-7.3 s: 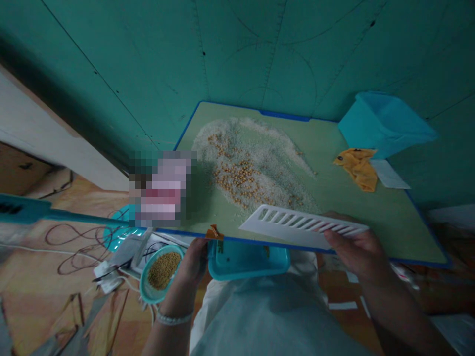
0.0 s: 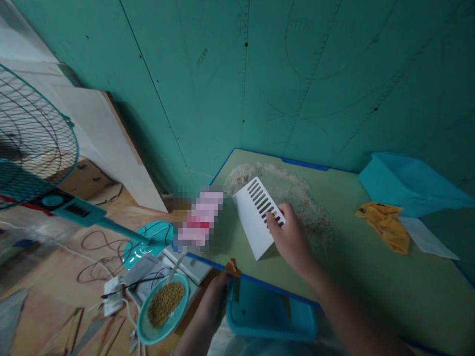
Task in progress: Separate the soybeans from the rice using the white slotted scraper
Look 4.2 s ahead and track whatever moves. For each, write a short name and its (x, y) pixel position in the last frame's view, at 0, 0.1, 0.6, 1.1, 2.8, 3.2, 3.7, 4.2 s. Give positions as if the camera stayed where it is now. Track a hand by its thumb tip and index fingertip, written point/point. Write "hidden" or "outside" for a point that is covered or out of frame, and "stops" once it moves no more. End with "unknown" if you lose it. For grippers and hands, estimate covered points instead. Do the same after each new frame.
white slotted scraper: (258, 216) (265, 214) (289, 215) (325, 200) (292, 204) (294, 212) (297, 212) (298, 217)
teal rectangular plastic tub: (271, 311) (270, 310) (274, 312) (283, 316) (280, 317) (278, 314) (277, 311) (275, 310)
pile of mixed rice and soybeans: (281, 196) (286, 195) (265, 180) (276, 203) (283, 206) (285, 204) (283, 199) (282, 200)
left hand: (234, 272)/(243, 269) (234, 271)/(243, 268) (238, 271)/(244, 263) (245, 273)/(248, 265) (245, 274)/(247, 264) (244, 273)/(243, 257) (242, 271)/(244, 261) (242, 270)/(244, 264)
right hand: (268, 214)/(273, 216) (276, 214)/(281, 215) (301, 213)/(308, 217) (342, 202)/(349, 207) (307, 204)/(311, 201) (311, 211)/(313, 209) (315, 212)/(317, 209) (316, 218)/(318, 216)

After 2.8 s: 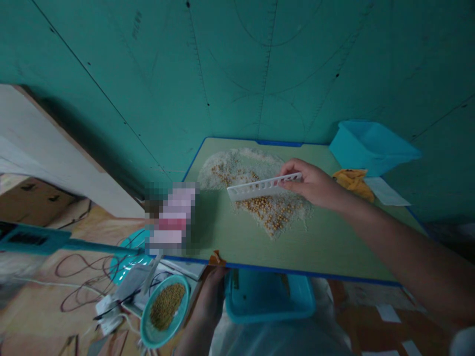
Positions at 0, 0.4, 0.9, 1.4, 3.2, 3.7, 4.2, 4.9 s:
white slotted scraper: (263, 186) (266, 194) (270, 193) (271, 198) (304, 222) (327, 238) (318, 242) (292, 246)
teal rectangular plastic tub: (269, 295) (267, 293) (265, 290) (263, 291) (266, 290) (261, 293) (256, 292) (254, 294)
left hand: (231, 265)/(233, 254) (230, 263)/(228, 248) (228, 262)/(229, 251) (227, 261)/(229, 255) (228, 261)/(226, 249) (224, 262)/(223, 255) (220, 261)/(217, 256) (216, 264)/(216, 256)
right hand: (279, 183)/(281, 180) (282, 190)/(284, 187) (287, 190)/(288, 186) (288, 196)/(290, 193) (330, 224)/(337, 220) (353, 238)/(366, 235) (340, 244)/(350, 237) (311, 247)/(315, 241)

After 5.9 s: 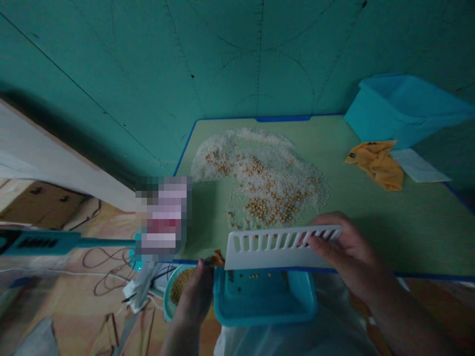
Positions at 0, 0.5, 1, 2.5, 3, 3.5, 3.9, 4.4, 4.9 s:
white slotted scraper: (281, 247) (355, 215) (286, 194) (289, 206) (288, 207) (287, 213) (289, 210) (287, 216) (286, 220)
teal rectangular plastic tub: (265, 297) (271, 300) (268, 295) hidden (276, 299) (274, 300) (277, 299) (274, 297) (279, 307)
left hand: (209, 257)/(214, 253) (212, 256)/(220, 261) (215, 254)/(221, 251) unknown
right hand: (306, 236)/(307, 231) (391, 210)/(394, 206) (314, 177)/(314, 172) (307, 184)/(302, 180) (304, 190)/(303, 183) (304, 196)/(304, 187) (307, 192)/(307, 184) (304, 196)/(302, 189) (304, 204)/(303, 193)

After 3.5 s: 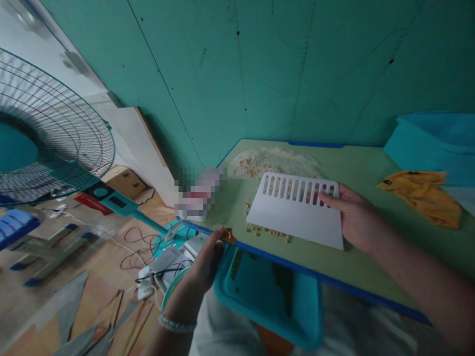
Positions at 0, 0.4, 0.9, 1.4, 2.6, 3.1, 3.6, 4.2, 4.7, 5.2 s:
white slotted scraper: (297, 209) (299, 205) (295, 209) (294, 211) (298, 207) (309, 229) (298, 226) (293, 221) (293, 225) hidden
teal rectangular plastic tub: (269, 295) (272, 291) (269, 285) (272, 297) (266, 265) (257, 261) (263, 264) (267, 263) (267, 267) (268, 268)
left hand: (227, 230)/(248, 240) (229, 229)/(247, 234) (229, 227)/(239, 233) (227, 232)/(250, 244) (225, 227)/(229, 231) (224, 229)/(224, 232) (225, 229)/(225, 236) (227, 225)/(231, 230) stops
right hand: (315, 194)/(316, 186) (318, 189)/(320, 184) (314, 191)/(314, 188) (311, 196)/(313, 189) (317, 192)/(320, 184) (329, 212)/(336, 203) (314, 208)/(316, 195) (312, 205)/(311, 195) (314, 209)/(313, 198) unknown

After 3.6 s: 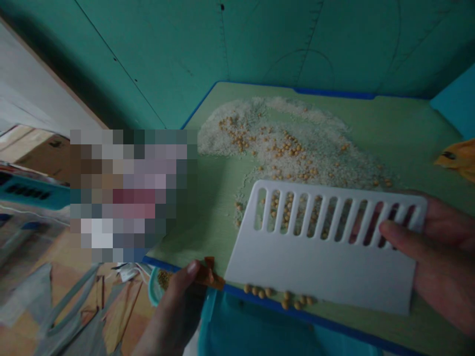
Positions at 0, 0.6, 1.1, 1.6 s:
teal rectangular plastic tub: (278, 331) (289, 338) stops
left hand: (199, 264)/(201, 265) (203, 257)/(212, 257) stops
right hand: (368, 219)/(361, 188) (383, 224)/(363, 193) (383, 230)/(364, 198) unknown

